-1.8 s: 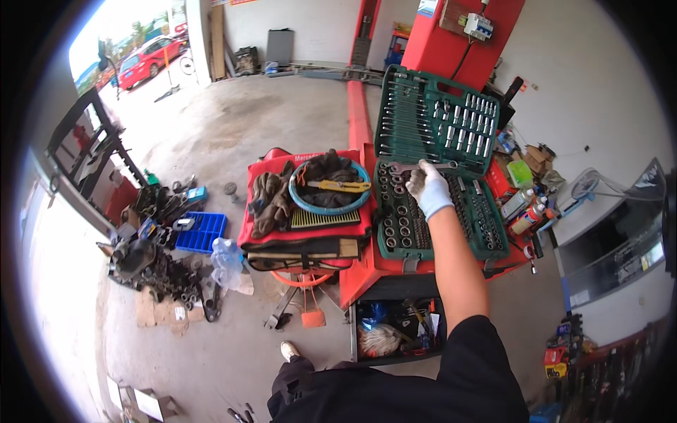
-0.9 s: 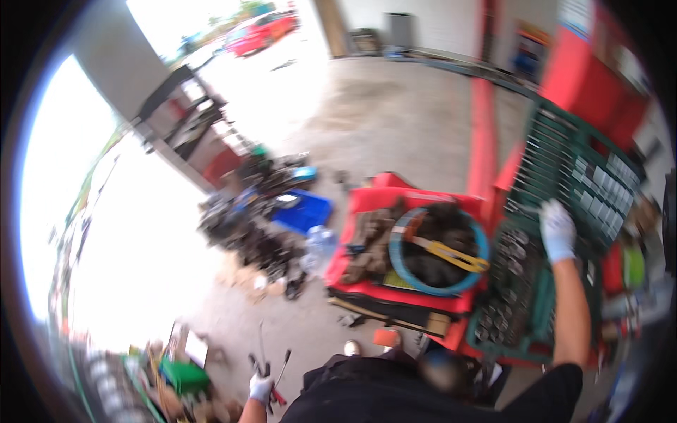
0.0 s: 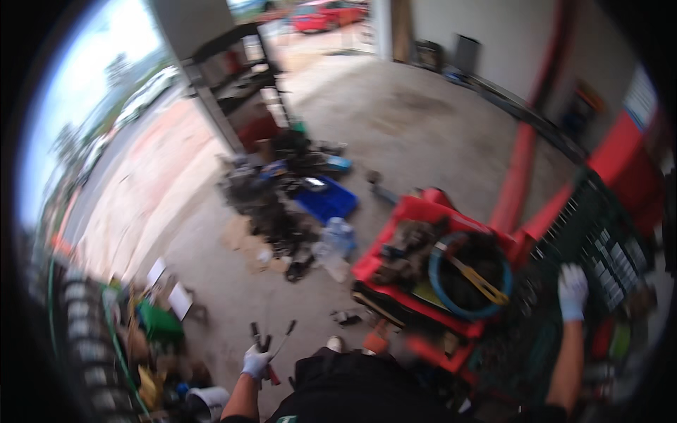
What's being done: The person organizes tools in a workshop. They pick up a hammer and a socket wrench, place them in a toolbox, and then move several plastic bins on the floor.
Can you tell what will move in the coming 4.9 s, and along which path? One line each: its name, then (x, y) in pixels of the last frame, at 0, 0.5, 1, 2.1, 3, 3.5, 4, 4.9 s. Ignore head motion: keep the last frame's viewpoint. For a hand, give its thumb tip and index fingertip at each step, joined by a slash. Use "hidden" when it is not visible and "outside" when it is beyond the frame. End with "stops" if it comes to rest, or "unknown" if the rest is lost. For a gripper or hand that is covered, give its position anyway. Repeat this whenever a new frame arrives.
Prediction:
silver combination wrench: (558, 268) (559, 263) (572, 278) hidden hidden hidden hidden hidden
flexible pickup tool with black handle: (277, 345) (271, 336) (284, 304) (246, 262) (319, 380) outside hidden hidden
red-handled pliers: (272, 373) (259, 361) (274, 350) (221, 347) (264, 377) outside hidden hidden
large ratchet with dark handle: (257, 341) (255, 333) (268, 320) (230, 289) (287, 343) outside hidden hidden
small ratchet with dark handle: (267, 345) (264, 339) (277, 325) (239, 310) (295, 351) outside hidden hidden
chrome extension bar: hidden hidden hidden (221, 297) (276, 341) hidden hidden hidden
left hand: (269, 355)/(267, 351) (266, 349)/(265, 346) (277, 336)/(272, 331) (235, 330)/(256, 310) (286, 371)/(306, 352) outside outside outside
right hand: (563, 279)/(565, 268) (566, 270)/(571, 271) (588, 258)/(585, 264) (267, 281)/(241, 265) (319, 381)/(331, 374) outside unknown

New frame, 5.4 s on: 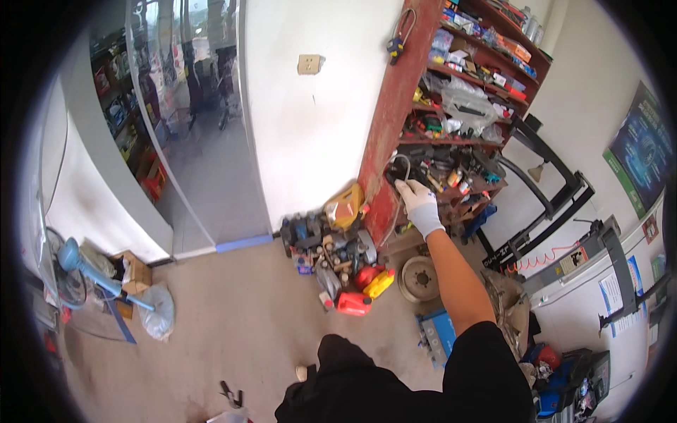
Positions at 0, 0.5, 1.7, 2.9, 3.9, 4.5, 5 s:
flexible pickup tool with black handle: (403, 178) (394, 30) hidden hidden hidden hidden hidden
red-handled pliers: hidden hidden (222, 263) outside outside (379, 391) hidden
large ratchet with dark handle: (227, 394) hidden (186, 243) outside outside (352, 371) outside
small ratchet with dark handle: (239, 399) hidden (197, 242) outside (343, 421) (363, 370) hidden
small black tool case: (400, 169) (400, 169) (400, 169) (400, 169) (400, 169) (412, 181) (406, 186)
left hand: (240, 408)/(237, 406) (225, 309)/(218, 301) (209, 240)/(199, 237) outside outside (373, 380)/(367, 380) outside
right hand: (400, 184)/(401, 187) (397, 33)/(403, 41) (239, 217)/(234, 214) outside (435, 207)/(431, 210) (423, 175)/(420, 177) (419, 190)/(414, 190)

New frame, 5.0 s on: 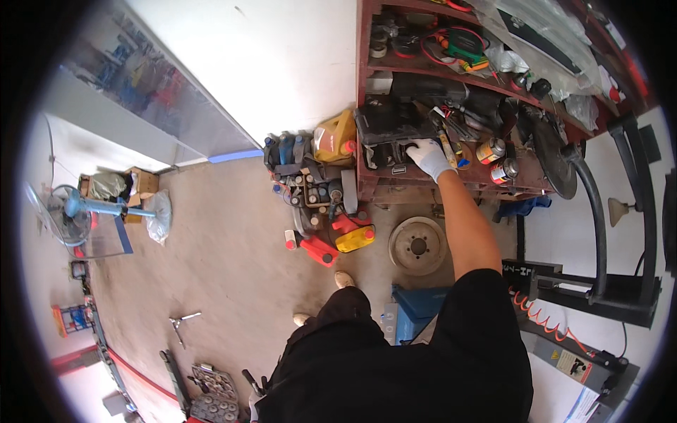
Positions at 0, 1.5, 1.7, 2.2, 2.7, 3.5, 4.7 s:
large ratchet with dark handle: (252, 383) outside outside outside outside outside outside
left hand: (267, 389)/(262, 388) outside outside outside outside outside outside
right hand: (410, 145)/(408, 140) outside outside outside outside outside outside

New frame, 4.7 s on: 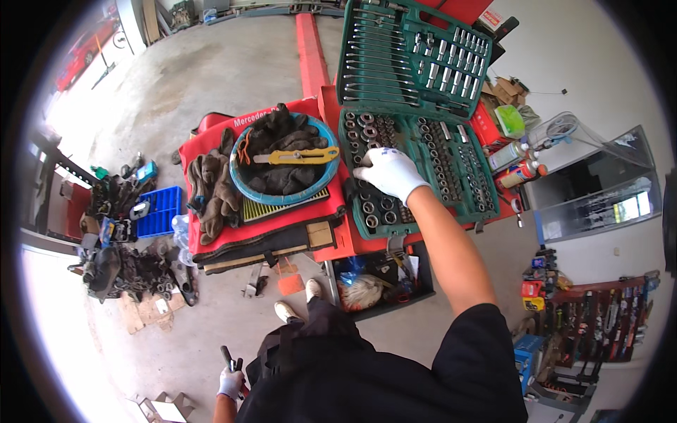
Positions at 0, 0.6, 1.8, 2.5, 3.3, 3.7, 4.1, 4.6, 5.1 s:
red-handled pliers: (242, 388) hidden (296, 312) (357, 277) (391, 271) (377, 275) (373, 275) (406, 253) (378, 280)
large ratchet with dark handle: (228, 361) (218, 354) (259, 238) (349, 218) (383, 208) (365, 224) (357, 220) (395, 191) (367, 213)
small ratchet with dark handle: (239, 365) (232, 358) (343, 269) (418, 240) (491, 203) (488, 168) (498, 162) (486, 207) (493, 179)
chrome extension bar: hidden hidden (258, 258) (345, 238) (375, 222) (354, 235) (347, 230) (389, 198) (360, 220)
left hand: (240, 375)/(239, 370) (232, 369)/(230, 367) (296, 271)/(307, 249) (369, 251)/(373, 237) (408, 228)/(400, 227) (392, 235)/(382, 229) (383, 224)/(375, 219) (419, 203)/(412, 196) (393, 224)/(384, 215)
right hand: (357, 173)/(369, 165) (337, 251)/(339, 242) (361, 283)/(356, 264) (387, 242)/(391, 216) (466, 203)/(464, 191) (476, 164)/(477, 162) (488, 157)/(490, 156) (472, 222)/(460, 215) (493, 181)/(490, 189)

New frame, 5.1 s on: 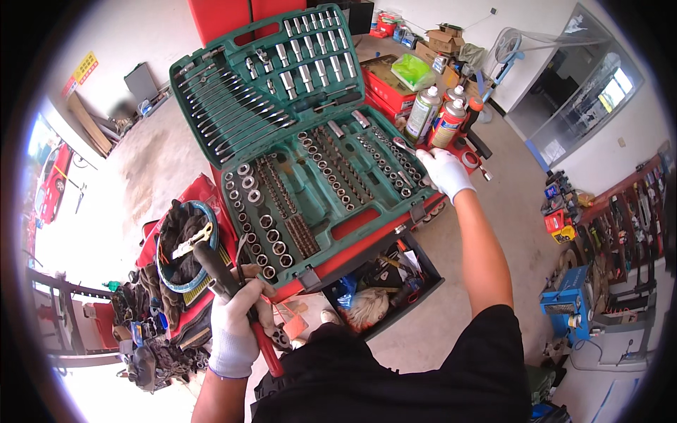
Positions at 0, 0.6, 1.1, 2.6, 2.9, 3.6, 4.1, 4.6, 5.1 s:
red-handled pliers: (260, 336) (270, 332) (302, 289) hidden hidden hidden hidden hidden hidden
large ratchet with dark handle: (226, 281) (243, 279) (238, 284) (255, 290) (264, 288) (346, 273) (369, 157) (370, 171) (370, 171)
chrome extension bar: (220, 291) (232, 291) (243, 305) (259, 311) (270, 313) (242, 347) (270, 356) (230, 347) (268, 272)
left hand: (252, 283)/(255, 272) (262, 305)/(273, 260) (254, 287)/(248, 254) (271, 299)/(272, 272) (273, 295)/(272, 268) (251, 341)/(252, 303) (263, 352)/(275, 324) (238, 347)/(240, 318) (253, 262)/(248, 227)
right hand: (420, 151)/(428, 160) (315, 297)/(301, 283) (297, 299)/(292, 290) (396, 294)/(392, 292) (330, 322)/(315, 303) (375, 187)/(353, 203) (365, 143)/(363, 136) (379, 140)/(383, 132) (309, 311)/(301, 297)

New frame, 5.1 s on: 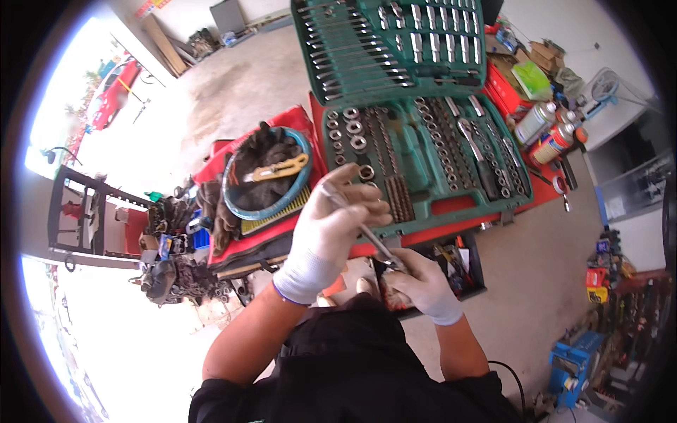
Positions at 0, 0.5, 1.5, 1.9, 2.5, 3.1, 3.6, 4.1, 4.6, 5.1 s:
chrome extension bar: (362, 225) (331, 227) (360, 211) (421, 231) (492, 139) (492, 145) (492, 145) (492, 145) (492, 145) (488, 138)
left hand: (358, 210)/(357, 172) (314, 182)/(320, 171) (328, 157)/(350, 149) (386, 260)/(387, 240) (276, 304)/(270, 290) (272, 305)/(267, 293) (260, 319)/(256, 311) (264, 297)/(262, 288) (263, 309)/(261, 301) (264, 308)/(262, 300)
right hand: (387, 278)/(380, 260) (359, 268)/(344, 266) (375, 253)/(371, 233) (465, 204)/(452, 203) (500, 152)/(502, 145) (489, 139)/(489, 134) (500, 160)/(499, 152) (506, 175)/(500, 168) (509, 184)/(505, 177) (506, 170)/(504, 167)

